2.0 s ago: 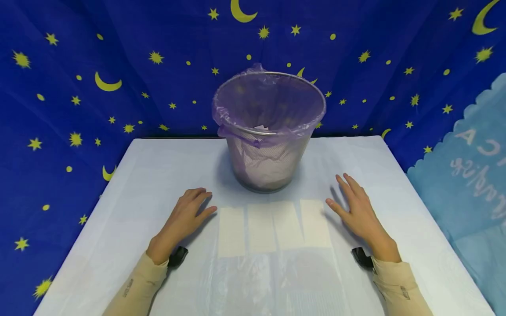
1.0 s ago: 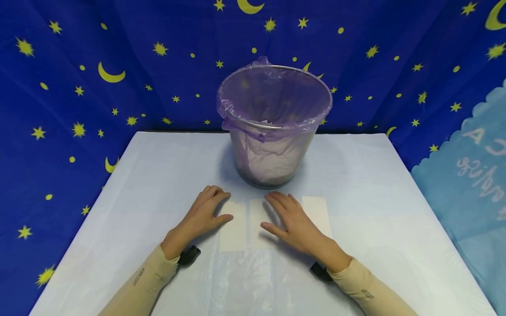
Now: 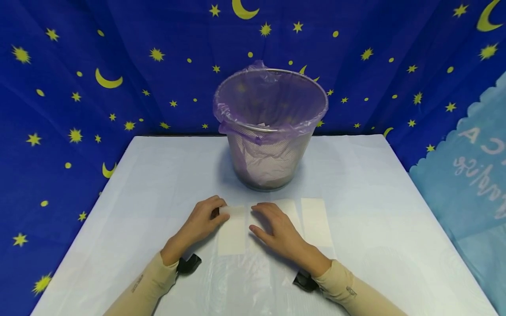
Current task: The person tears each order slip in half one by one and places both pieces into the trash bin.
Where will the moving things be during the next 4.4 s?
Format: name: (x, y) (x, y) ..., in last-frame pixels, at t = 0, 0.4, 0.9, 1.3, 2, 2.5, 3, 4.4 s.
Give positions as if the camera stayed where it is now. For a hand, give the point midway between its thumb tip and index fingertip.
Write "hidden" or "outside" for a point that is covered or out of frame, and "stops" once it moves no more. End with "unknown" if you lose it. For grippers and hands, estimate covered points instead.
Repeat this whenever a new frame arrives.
white paper order slip: (232, 230) (236, 221) (241, 217) (248, 222) (246, 232) (247, 233) (248, 232) (259, 200)
left hand: (227, 216) (226, 210) (226, 213) (230, 223) (238, 221) (244, 223) (246, 221) (257, 188)
right hand: (249, 218) (247, 225) (255, 218) (257, 214) (251, 221) (248, 222) (249, 222) (259, 188)

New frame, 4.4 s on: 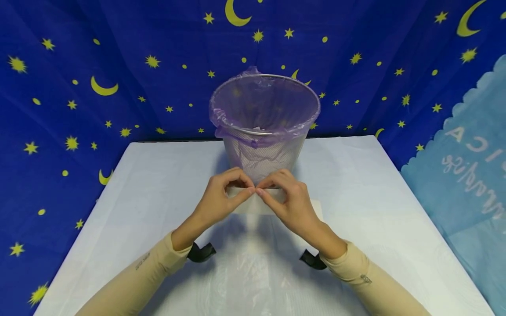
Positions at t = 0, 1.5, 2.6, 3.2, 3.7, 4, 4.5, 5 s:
white paper order slip: (255, 201) (262, 180) (271, 146) (274, 127) (275, 108) (275, 95) (275, 84) (275, 75)
left hand: (253, 190) (260, 168) (268, 128) (271, 107) (271, 86) (271, 74) (272, 62) (272, 53)
right hand: (255, 190) (265, 168) (274, 129) (276, 106) (277, 86) (277, 73) (277, 61) (277, 51)

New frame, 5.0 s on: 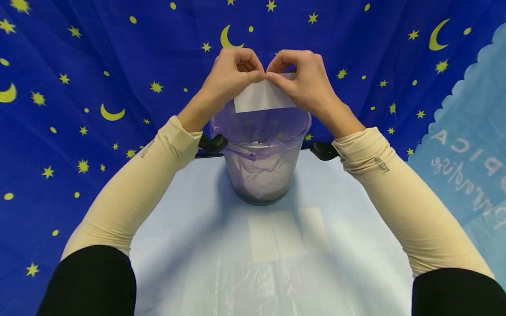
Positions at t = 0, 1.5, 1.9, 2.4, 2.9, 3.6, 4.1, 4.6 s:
white paper order slip: (266, 93) (272, 101) (275, 99) (276, 99) (274, 100) hidden hidden hidden
left hand: (262, 75) (268, 89) (269, 93) (266, 97) (264, 96) (257, 93) (234, 95) (215, 99)
right hand: (266, 73) (273, 79) (273, 73) (276, 65) (279, 62) (293, 69) (313, 94) (324, 108)

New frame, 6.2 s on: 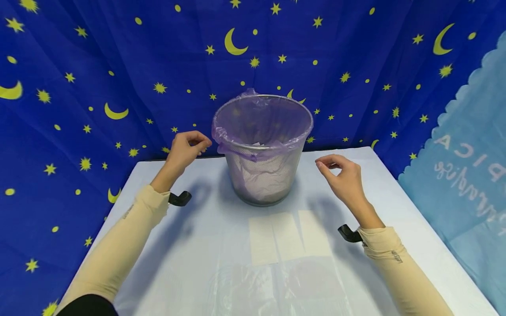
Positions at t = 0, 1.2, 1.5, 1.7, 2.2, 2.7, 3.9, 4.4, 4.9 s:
left hand: (208, 142) (223, 178) (231, 187) (234, 193) (238, 200) (254, 217) (254, 226) stops
right hand: (316, 162) (286, 197) (284, 200) (279, 206) (278, 209) (277, 210) (275, 212) stops

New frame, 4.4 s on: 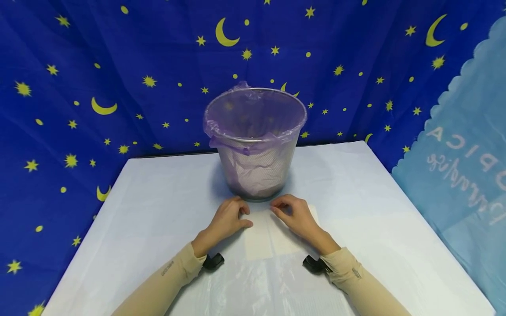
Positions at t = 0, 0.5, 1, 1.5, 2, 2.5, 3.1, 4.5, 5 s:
white paper order slip: (258, 235) (258, 236) (258, 219) (264, 210) (266, 213) (260, 230) (263, 226) (264, 200) (265, 191)
left hand: (249, 220) (248, 223) (242, 210) (248, 206) (251, 212) (256, 215) (260, 218) (260, 191) (261, 182)
right hand: (270, 207) (269, 209) (267, 211) (268, 205) (268, 207) (261, 222) (261, 219) (262, 191) (264, 183)

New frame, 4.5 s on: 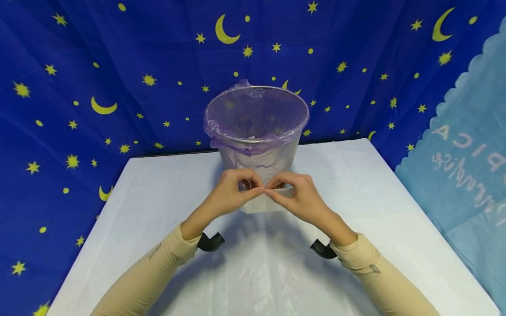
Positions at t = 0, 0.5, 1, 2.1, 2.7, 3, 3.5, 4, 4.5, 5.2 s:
white paper order slip: (266, 201) (266, 192) (269, 186) (269, 161) (270, 149) (271, 139) (268, 126) (267, 116) (268, 110) (269, 105)
left hand: (262, 192) (263, 183) (264, 175) (265, 147) (266, 132) (266, 122) (265, 107) (264, 95) (264, 89) (264, 84)
right hand: (264, 192) (266, 184) (268, 176) (268, 148) (270, 134) (270, 123) (269, 108) (268, 97) (269, 91) (270, 86)

